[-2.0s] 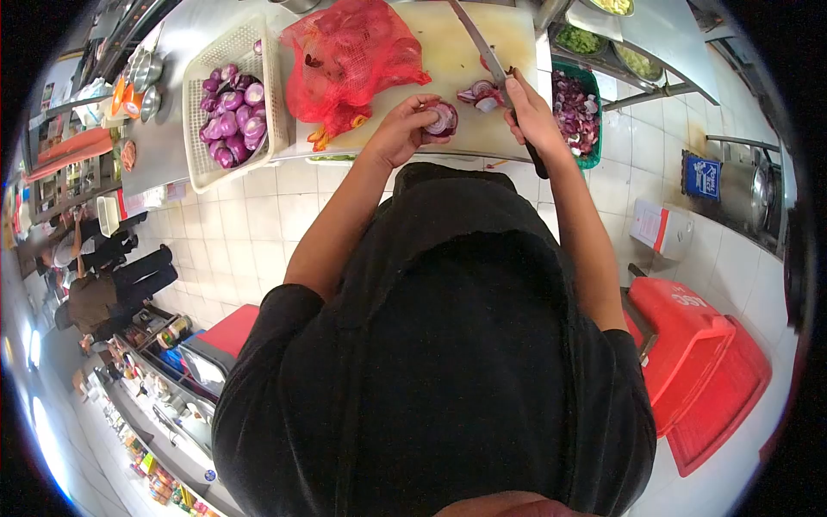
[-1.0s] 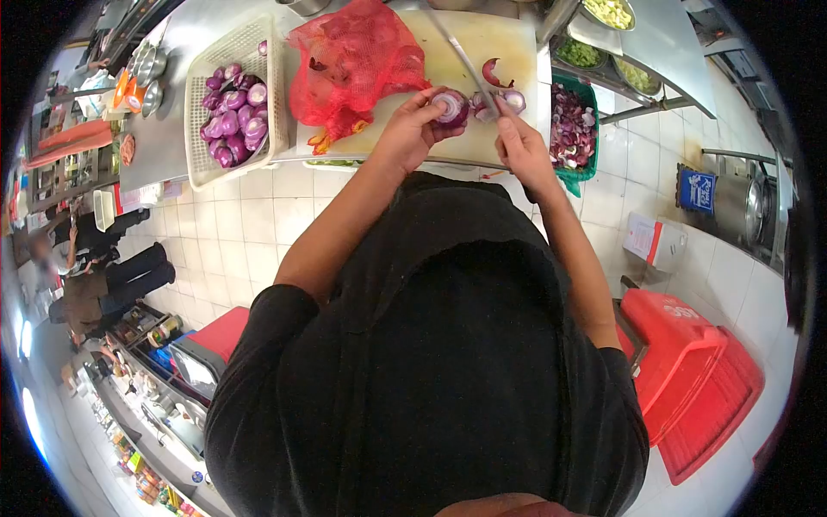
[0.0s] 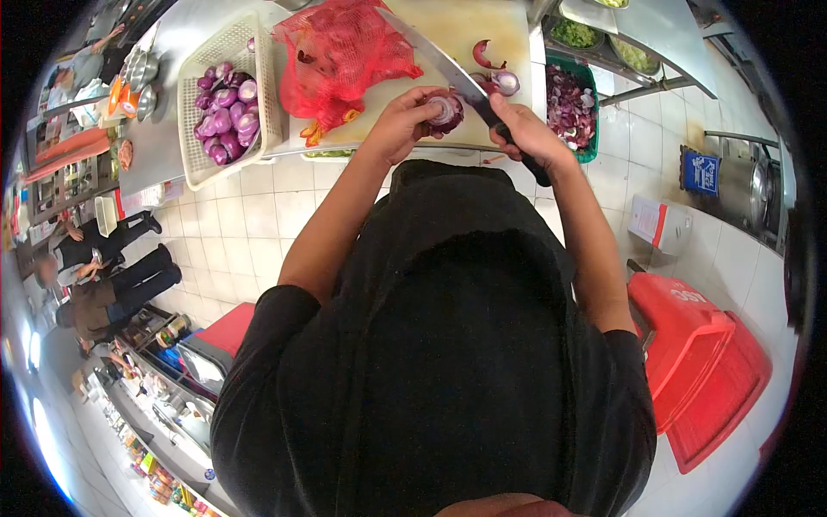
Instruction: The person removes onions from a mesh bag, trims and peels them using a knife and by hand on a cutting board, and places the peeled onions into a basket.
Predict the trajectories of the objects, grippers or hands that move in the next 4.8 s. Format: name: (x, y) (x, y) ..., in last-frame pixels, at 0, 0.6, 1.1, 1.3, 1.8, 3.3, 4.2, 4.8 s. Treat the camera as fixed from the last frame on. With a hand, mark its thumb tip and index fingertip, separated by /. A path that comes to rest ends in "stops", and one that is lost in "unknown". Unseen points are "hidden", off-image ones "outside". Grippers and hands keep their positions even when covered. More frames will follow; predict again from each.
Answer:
large black-handled knife: (465, 88) (409, 97) (469, 79) (412, 89) (428, 79) (479, 77) (478, 79) (457, 86)
left hand: (438, 104)/(447, 93) (427, 92)/(448, 86) (424, 95)/(441, 93) (428, 96)/(444, 92) (441, 108)/(449, 95) (440, 116)/(444, 100) (441, 117)/(447, 102) (435, 107)/(445, 96)
right hand: (492, 95)/(500, 132) (461, 138)/(463, 93) (493, 106)/(480, 114) (467, 126)/(468, 90) (472, 117)/(469, 92) (499, 100)/(484, 99) (489, 97)/(479, 99) (479, 99)/(478, 129)

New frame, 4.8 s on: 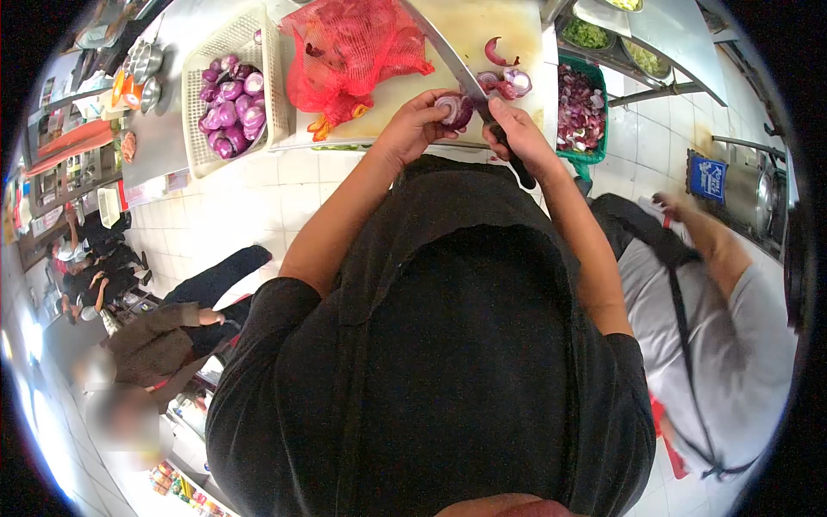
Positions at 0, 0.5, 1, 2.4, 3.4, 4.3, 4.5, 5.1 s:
large black-handled knife: (470, 85) (423, 100) (436, 75) (411, 96) (501, 72) (542, 122) (479, 122) (465, 115)
red onion: (452, 111) (445, 112) (444, 109) (445, 115) (437, 111) (394, 115) (384, 119) (312, 138)
left hand: (447, 106)/(457, 95) (441, 102)/(452, 92) (439, 102)/(450, 94) (444, 118)/(450, 109) (435, 118)/(436, 96) (393, 121)/(390, 101) (383, 126)/(380, 104) (313, 149)/(304, 122)
right hand: (492, 99)/(490, 130) (465, 123)/(471, 84) (474, 110)/(469, 91) (459, 125)/(466, 100) (513, 80)/(513, 95) (556, 132)/(546, 145) (494, 132)/(487, 152) (480, 131)/(472, 150)

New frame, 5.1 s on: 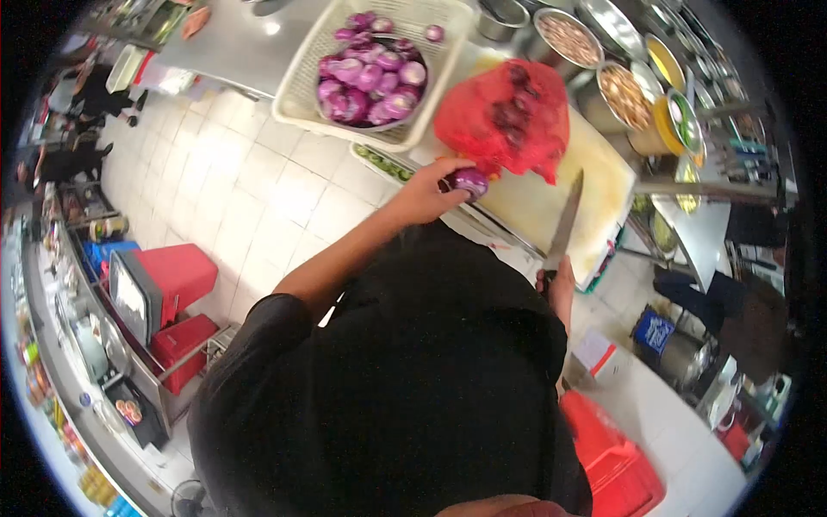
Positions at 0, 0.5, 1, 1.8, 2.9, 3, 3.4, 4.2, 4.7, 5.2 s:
large black-handled knife: (562, 237) (581, 242) (581, 244) (585, 260) (579, 252) (580, 248) (582, 249) (582, 247) (580, 222) (573, 226)
red onion: (469, 184) (336, 75) (339, 93) hidden hidden hidden hidden hidden hidden hidden
red onion: hidden hidden hidden (509, 109) (564, 219) stops
left hand: (466, 195)/(472, 165) (340, 89)/(334, 65) (343, 84)/(341, 69) (520, 121)/(509, 111) (574, 213)/(561, 206) stops
right hand: (567, 256)/(551, 264) (585, 254)/(567, 259) (586, 254)/(567, 259) (590, 277)/(573, 279) (577, 273)/(573, 282) (576, 268)/(571, 277) (578, 274)/(581, 275) (580, 277)/(581, 273) (576, 253)/(576, 246) (570, 251)/(570, 244)

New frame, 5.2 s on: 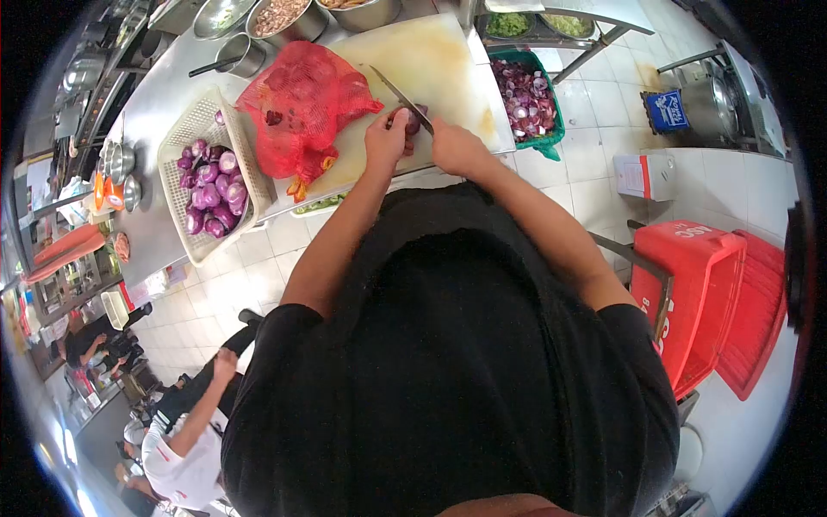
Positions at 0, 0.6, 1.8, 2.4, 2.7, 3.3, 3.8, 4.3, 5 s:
large black-handled knife: (421, 119) (428, 121) (442, 121) (415, 96) (416, 95) (424, 103) (443, 95) (432, 97) (427, 106)
red onion: (408, 121) (402, 124) (412, 112) (410, 109) (411, 109) (407, 113) (388, 117) (421, 123) (415, 138)
left hand: (404, 110)/(405, 114) (403, 138)/(400, 117) (408, 97)/(408, 101) (404, 92)/(406, 99) (406, 94)/(405, 98) (406, 103)/(399, 97) (374, 115)/(385, 100) (410, 117)/(418, 105) (402, 126)/(412, 118)
right hand: (440, 139)/(440, 132) (447, 142)/(448, 137) (471, 154)/(470, 145) (436, 120)/(437, 114) (427, 113)/(429, 104) (436, 122)/(439, 111) (451, 109)/(446, 104) (462, 99)/(435, 105) (451, 106)/(456, 142)

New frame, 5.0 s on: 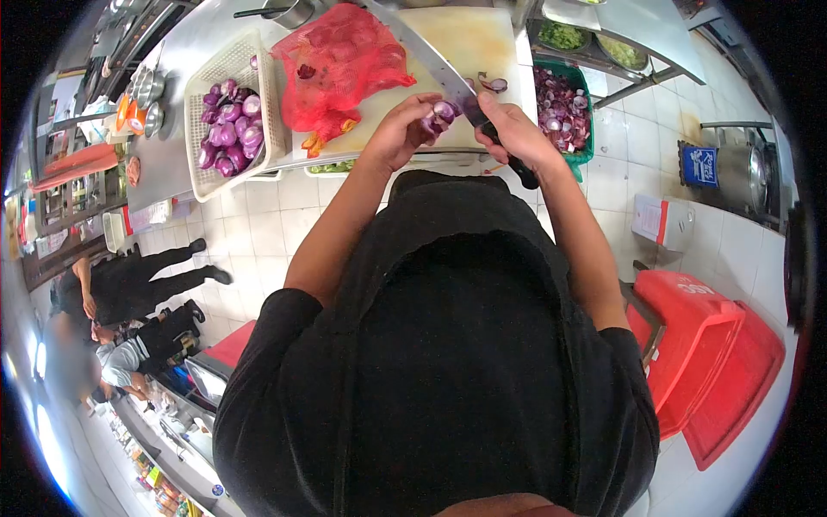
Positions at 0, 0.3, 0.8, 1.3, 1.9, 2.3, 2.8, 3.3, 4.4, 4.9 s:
large black-handled knife: (456, 88) (462, 81) (471, 71) (455, 76) (468, 78) (493, 72) (490, 81) (442, 87) (439, 86) (471, 84)
red onion: (438, 118) (435, 117) (439, 100) (440, 99) (437, 105) stops
left hand: (428, 103)/(440, 98) (429, 102)/(443, 99) (431, 88)/(441, 84) (438, 100)/(437, 85) (423, 94)/(442, 89) (436, 97)/(444, 91) (436, 107)/(435, 91) (447, 114)/(445, 92) (447, 109)/(443, 89) (435, 107)/(437, 90)
right hand: (480, 93)/(478, 130) (484, 89)/(490, 133) (486, 86)/(488, 124) (473, 86)/(477, 130) (488, 75)/(479, 122) (510, 70)/(496, 113) (502, 80)/(496, 105) (461, 98)/(453, 99) (460, 104)/(455, 97) (486, 89)/(484, 123)

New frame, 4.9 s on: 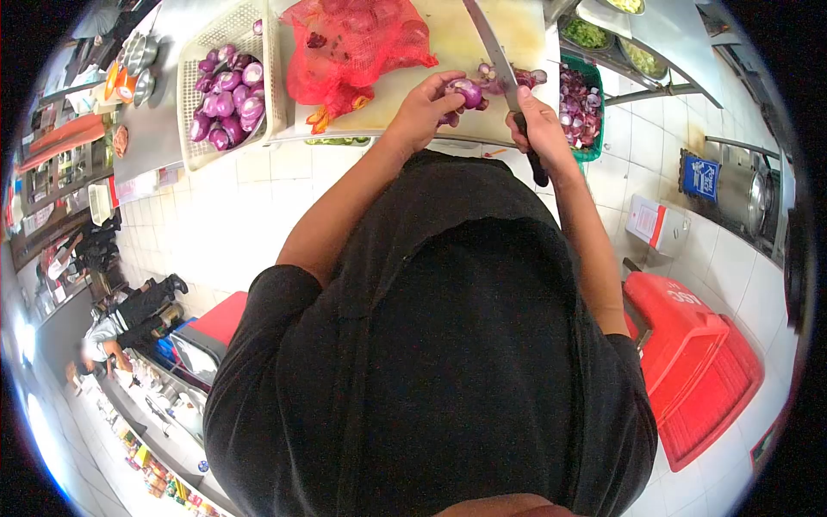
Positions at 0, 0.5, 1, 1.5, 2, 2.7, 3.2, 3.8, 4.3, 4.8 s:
large black-handled knife: (505, 78) (489, 72) (499, 69) (494, 72) (443, 77) (449, 74) (496, 74) (501, 75) (525, 76) (504, 112)
red onion: (464, 94) (464, 85) (464, 97) (464, 97) (465, 96) (463, 89) (460, 90) (466, 93) (436, 80) (415, 77)
left hand: (463, 96)/(465, 77) (463, 84)/(465, 71) (466, 95)/(474, 84) (466, 96)/(467, 85) (466, 100)/(468, 83) (473, 100)/(468, 80) (465, 99)/(463, 76) (466, 102)/(468, 79) (419, 70)/(447, 70) (392, 65)/(426, 67)
right hand: (521, 85)/(513, 120) (502, 88)/(489, 117) (508, 87)/(505, 115) (503, 82)/(514, 78) (474, 109)/(486, 87) (483, 105)/(484, 86) (510, 89)/(493, 95) (511, 84)/(504, 114) (537, 79)/(528, 88) (523, 133)/(517, 143)

